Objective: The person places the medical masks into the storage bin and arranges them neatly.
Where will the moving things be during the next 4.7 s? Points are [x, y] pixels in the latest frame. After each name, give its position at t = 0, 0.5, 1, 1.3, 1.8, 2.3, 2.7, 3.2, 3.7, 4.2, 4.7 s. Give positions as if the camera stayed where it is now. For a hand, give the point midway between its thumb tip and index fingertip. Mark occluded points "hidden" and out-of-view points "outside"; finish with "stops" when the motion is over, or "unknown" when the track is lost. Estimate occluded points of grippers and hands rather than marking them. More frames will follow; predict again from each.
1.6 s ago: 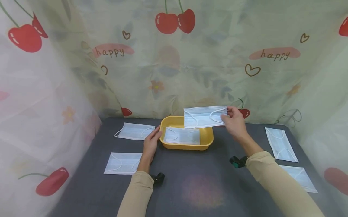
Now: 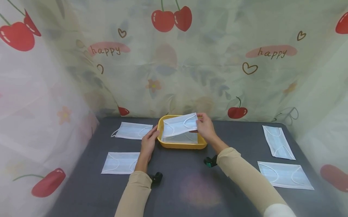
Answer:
light blue medical mask: [180, 125] [178, 128] [178, 131] [179, 132] [180, 135] stops
right hand: [195, 117] [191, 120] [191, 122] [191, 123] [189, 122] [190, 126] [191, 132] [197, 133] [205, 133] [216, 133] [227, 135]

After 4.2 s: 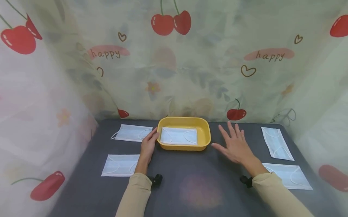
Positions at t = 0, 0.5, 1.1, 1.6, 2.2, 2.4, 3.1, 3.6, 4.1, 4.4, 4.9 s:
light blue medical mask: [285, 176] [285, 176] [285, 176] [285, 176] [285, 176] [285, 176] [285, 176] [281, 177] [280, 176] [278, 176] [273, 174]
right hand: [215, 135] [226, 136] [240, 138] [251, 143] [266, 150] [270, 152] [275, 160] [285, 163] [289, 166] [291, 166] [283, 162]

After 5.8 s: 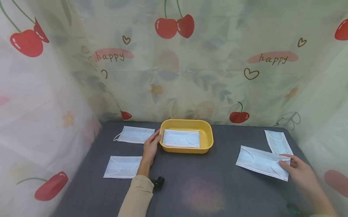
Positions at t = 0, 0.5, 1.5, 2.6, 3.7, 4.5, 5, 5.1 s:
light blue medical mask: [264, 163] [256, 153] [244, 141] [223, 133] [205, 127] [190, 129] [183, 131] [182, 131]
right hand: [272, 157] [270, 150] [260, 137] [239, 126] [219, 118] [205, 119] [198, 122] [197, 122]

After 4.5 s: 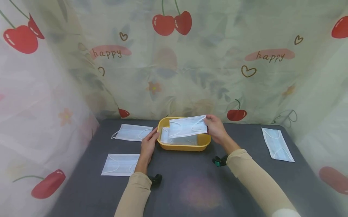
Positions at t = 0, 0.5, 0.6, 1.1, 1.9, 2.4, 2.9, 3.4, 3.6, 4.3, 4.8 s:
light blue medical mask: [188, 127] [181, 129] [180, 129] [178, 131] [179, 134] stops
right hand: [202, 117] [196, 120] [195, 120] [192, 122] [191, 124] [188, 123] [187, 126] [190, 130] unknown

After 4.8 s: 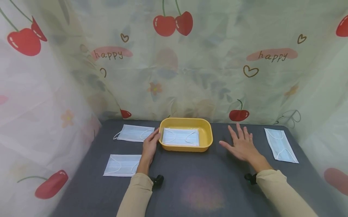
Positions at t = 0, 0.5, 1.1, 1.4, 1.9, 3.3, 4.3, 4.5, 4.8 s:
right hand: [223, 133] [234, 135] [245, 139] [252, 140] [263, 142] [273, 151] [283, 153] [282, 154] [280, 155]

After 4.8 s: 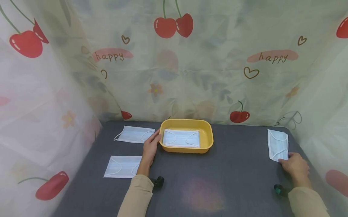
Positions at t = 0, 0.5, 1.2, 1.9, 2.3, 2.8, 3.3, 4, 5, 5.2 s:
light blue medical mask: [278, 146] [278, 148] [276, 147] [273, 142] [267, 138] [261, 131] [258, 125] [246, 122] [225, 121] [220, 121]
right hand: [281, 156] [279, 159] [283, 155] [283, 149] [280, 144] [270, 136] [266, 133] [258, 127] [239, 123] [235, 121]

